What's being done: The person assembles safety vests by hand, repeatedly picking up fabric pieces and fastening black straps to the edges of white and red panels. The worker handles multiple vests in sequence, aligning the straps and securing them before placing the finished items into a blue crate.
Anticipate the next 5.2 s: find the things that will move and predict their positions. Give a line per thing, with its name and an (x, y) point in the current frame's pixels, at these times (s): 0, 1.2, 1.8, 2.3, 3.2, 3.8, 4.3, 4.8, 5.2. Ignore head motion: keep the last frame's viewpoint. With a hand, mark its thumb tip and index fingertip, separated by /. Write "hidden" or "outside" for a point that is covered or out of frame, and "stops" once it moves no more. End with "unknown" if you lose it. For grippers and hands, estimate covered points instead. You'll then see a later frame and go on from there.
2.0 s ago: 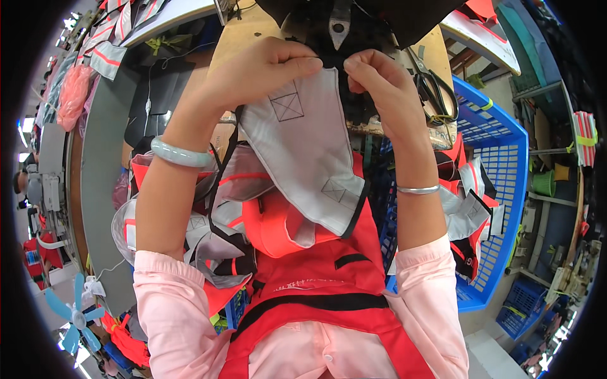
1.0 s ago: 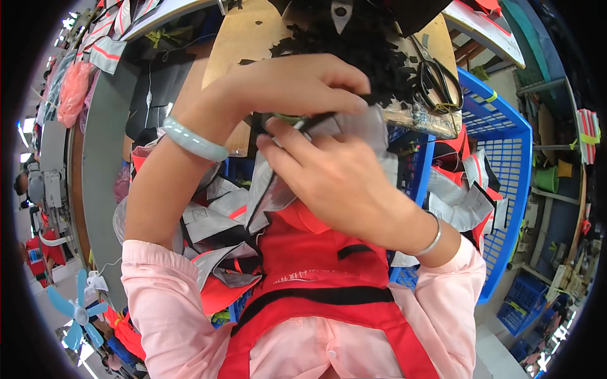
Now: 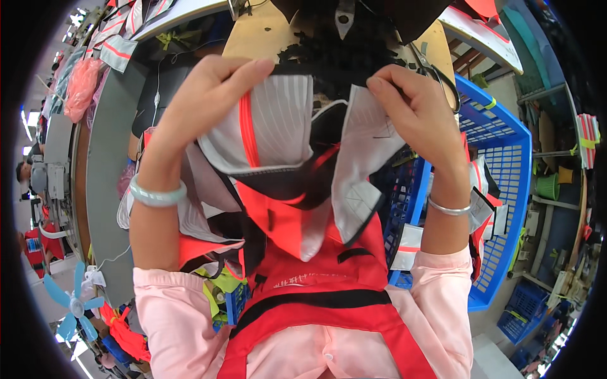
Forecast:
red, black and grey vest with white lettering: (289, 180) (282, 155) (289, 179) (287, 164) (284, 204) (305, 213) (298, 215) (306, 200) (309, 171)
grey and red vest with black trim: hidden hidden hidden hidden (178, 135) (178, 135) (191, 184) (218, 174) (217, 146)
left hand: (266, 70)/(241, 90) (255, 23)/(245, 40) (312, 57)/(287, 67) (305, 37)/(297, 51) (336, 105)/(316, 113) (280, 233)/(281, 197) (270, 193)/(276, 158) (242, 95)/(257, 94) (268, 39)/(266, 41)
right hand: (375, 87)/(378, 92) (383, 72)/(382, 84) (357, 63)/(355, 69) (359, 43)/(353, 51) (298, 144)/(284, 115) (324, 142)/(328, 138) (332, 145)/(337, 143) (371, 103)/(367, 109) (363, 64)/(364, 71)

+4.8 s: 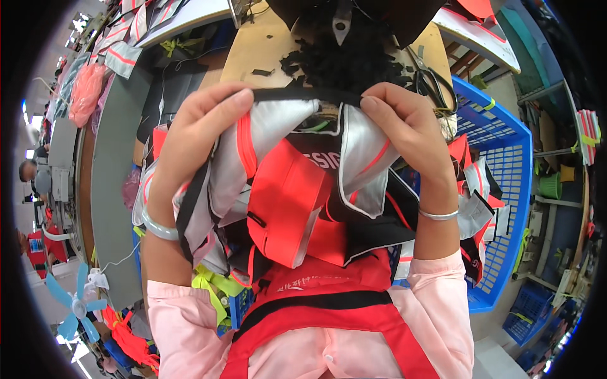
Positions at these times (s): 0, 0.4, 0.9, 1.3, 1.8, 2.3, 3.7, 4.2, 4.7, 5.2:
red, black and grey vest with white lettering: (308, 199) (311, 174) (313, 168) (321, 170) (479, 239) (470, 180) stops
grey and red vest with black trim: (223, 175) (222, 149) (218, 144) (207, 143) (233, 170) (246, 160) (248, 185) (242, 178) (289, 193) (299, 158)
left hand: (247, 98)/(261, 98) (271, 46)/(269, 48) (268, 30)/(269, 33) (245, 27)/(248, 27) (290, 95)/(288, 79) (306, 83)/(304, 71) (358, 132)/(357, 140) (310, 204)/(309, 156) (293, 108)/(299, 131) (306, 46)/(311, 65)
right hand: (368, 104)/(365, 111) (361, 68)/(362, 75) (361, 53)/(364, 60) (385, 68)/(386, 74) unknown

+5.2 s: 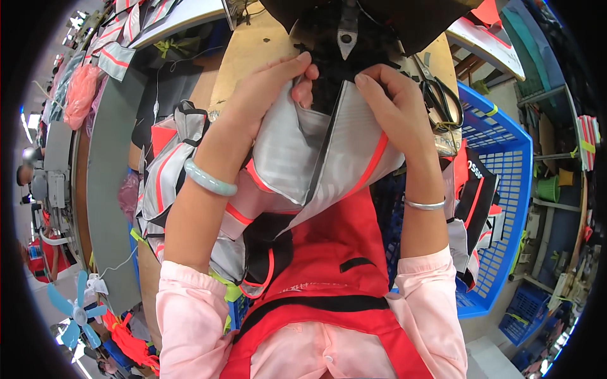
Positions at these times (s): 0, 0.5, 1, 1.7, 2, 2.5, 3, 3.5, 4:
grey and red vest with black trim: (299, 175) (304, 163) (297, 212) (288, 195) (289, 181) (295, 172) (286, 183) (275, 240) (284, 237)
left hand: (307, 56)/(312, 77) (307, 39)/(314, 57) (343, 134)/(342, 146) (324, 98)/(319, 87) (326, 85)/(317, 75) (327, 72)/(318, 61) (319, 98)/(315, 90) (306, 208)/(308, 183) (275, 264)/(283, 252)
right hand: (364, 81)/(363, 83) (367, 61)/(361, 64) (364, 129)/(364, 121) (373, 82)/(371, 88) (373, 67)/(370, 77) (376, 51)/(368, 63) (377, 106)/(379, 109) (313, 207)/(316, 199) (337, 244)/(334, 238)

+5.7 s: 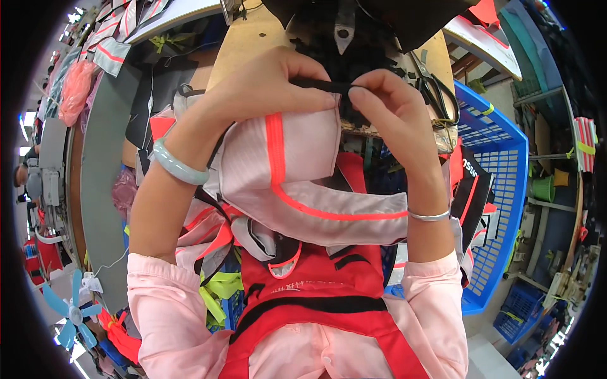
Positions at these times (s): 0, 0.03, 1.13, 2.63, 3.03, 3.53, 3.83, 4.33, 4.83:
grey and red vest with black trim: (285, 185) (284, 184) (290, 174) (309, 202) (307, 165) (304, 160) (287, 180) (289, 176) (288, 173)
left hand: (326, 103)/(319, 94) (328, 102)/(320, 94) (316, 68)/(310, 57) (283, 117)/(281, 105) (285, 67)/(287, 66) (281, 55)/(286, 53) (294, 88)/(291, 82) (308, 76)/(300, 65) (306, 57)/(303, 55)
right hand: (357, 92)/(356, 89) (356, 90)/(356, 88) (391, 53)/(380, 58) (375, 113)/(373, 111) (360, 68)/(358, 70) (366, 54)/(359, 57) (371, 114)/(366, 121) (358, 68)/(354, 75) (369, 48)/(358, 53)

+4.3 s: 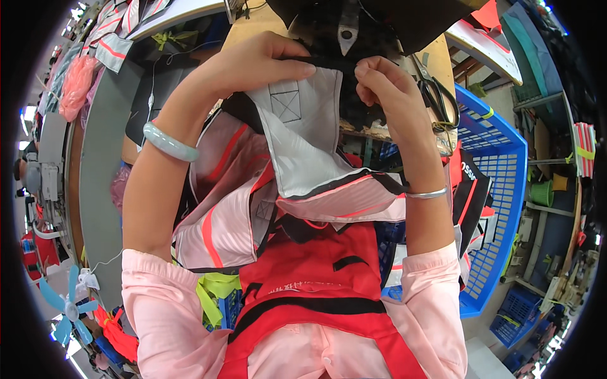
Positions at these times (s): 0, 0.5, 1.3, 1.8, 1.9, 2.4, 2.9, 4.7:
grey and red vest with black trim: (289, 175) (288, 172) (286, 237) (305, 255) (301, 250) (306, 192) (311, 187) (465, 221)
grey and red vest with black trim: hidden hidden (182, 156) (259, 205) (258, 183) (261, 118) (260, 105) (264, 260)
left hand: (311, 76)/(303, 66) (308, 57)/(306, 55) (309, 184)/(317, 148) (267, 179)/(267, 184) (269, 146)/(269, 159) (280, 62)/(287, 72) (274, 45)/(283, 55) (247, 291)/(274, 274)
right hand: (360, 70)/(356, 76) (371, 50)/(360, 54) (309, 184)/(313, 177) (351, 182)/(351, 177) (368, 164)/(367, 154) (361, 77)/(364, 81) (358, 63)/(359, 62) (571, 225)/(574, 221)

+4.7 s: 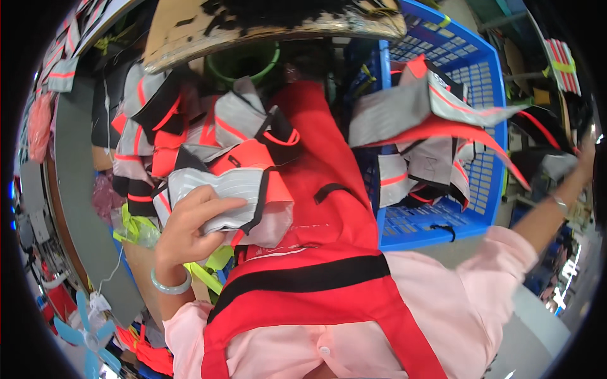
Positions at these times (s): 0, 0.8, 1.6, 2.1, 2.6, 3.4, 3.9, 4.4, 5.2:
grey and red vest with black trim: (446, 118) (445, 166) (447, 139) stops
grey and red vest with black trim: (228, 194) (240, 176) (161, 220) (208, 165) (207, 93) (207, 74) (210, 71) (210, 70) (250, 119)
left hand: (217, 235)/(239, 204) (215, 177)/(213, 154) (269, 205)/(266, 188) (214, 132)/(199, 131) (215, 34)/(218, 29) outside outside outside (227, 116)/(236, 109)
right hand: (563, 103)/(565, 102) (421, 186)/(426, 178) (207, 161)/(188, 159) (264, 73)/(244, 77) (273, 7)/(274, 9) outside outside outside (316, 102)/(298, 94)

